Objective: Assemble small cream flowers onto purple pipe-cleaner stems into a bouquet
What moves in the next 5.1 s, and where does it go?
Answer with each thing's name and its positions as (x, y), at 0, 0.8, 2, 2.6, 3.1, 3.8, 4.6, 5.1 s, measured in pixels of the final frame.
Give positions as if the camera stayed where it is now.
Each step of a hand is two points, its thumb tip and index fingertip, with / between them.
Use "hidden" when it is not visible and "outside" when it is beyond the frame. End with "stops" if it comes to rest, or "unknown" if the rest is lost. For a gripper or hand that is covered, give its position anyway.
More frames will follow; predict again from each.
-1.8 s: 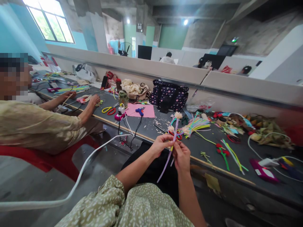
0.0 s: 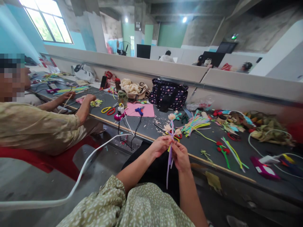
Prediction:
pipe-cleaner bouquet with cream flowers and purple stems: (172, 134) (171, 135) (174, 135) (170, 134) (171, 134) (177, 134) (168, 129) (167, 127)
left hand: (189, 141)/(189, 141) (190, 140)/(187, 140) (189, 140)/(189, 139) (188, 139)/(186, 139) (188, 140)/(188, 141) (191, 144)/(190, 143) (185, 139)/(183, 140) (183, 138)/(182, 139)
right hand: (187, 143)/(187, 145) (188, 143)/(188, 142) (190, 141)/(189, 142) (188, 144)/(186, 143) (188, 143)/(187, 143) (192, 140)/(191, 142) (200, 155)/(199, 156) (198, 145)/(196, 143)

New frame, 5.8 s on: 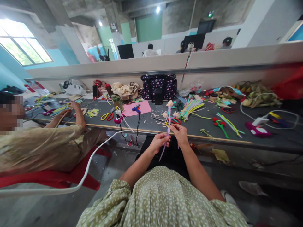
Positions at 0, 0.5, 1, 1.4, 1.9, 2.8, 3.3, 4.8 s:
left hand: (186, 137)/(186, 137) (177, 142)/(177, 139) (187, 131)/(185, 127) (186, 127)/(185, 126) (187, 123)/(186, 124) (189, 123)/(187, 122) (188, 124)/(186, 125) (187, 120)/(189, 122)

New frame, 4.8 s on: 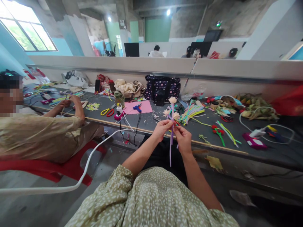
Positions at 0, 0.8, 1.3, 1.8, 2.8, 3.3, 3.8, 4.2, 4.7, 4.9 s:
left hand: (189, 122)/(191, 125) (194, 123)/(191, 127) (194, 124)/(192, 126) (193, 126)/(191, 130) (194, 127)/(192, 128) (194, 126)/(191, 129) (193, 128)/(191, 129) stops
right hand: (190, 128)/(188, 127) (192, 131)/(191, 128) (193, 130)/(192, 130) (192, 133)/(192, 132) (191, 132)/(191, 130) (191, 131)/(190, 131) (192, 133)/(191, 132) (190, 130)/(189, 130) (193, 130)/(193, 131) (192, 130)/(192, 131)

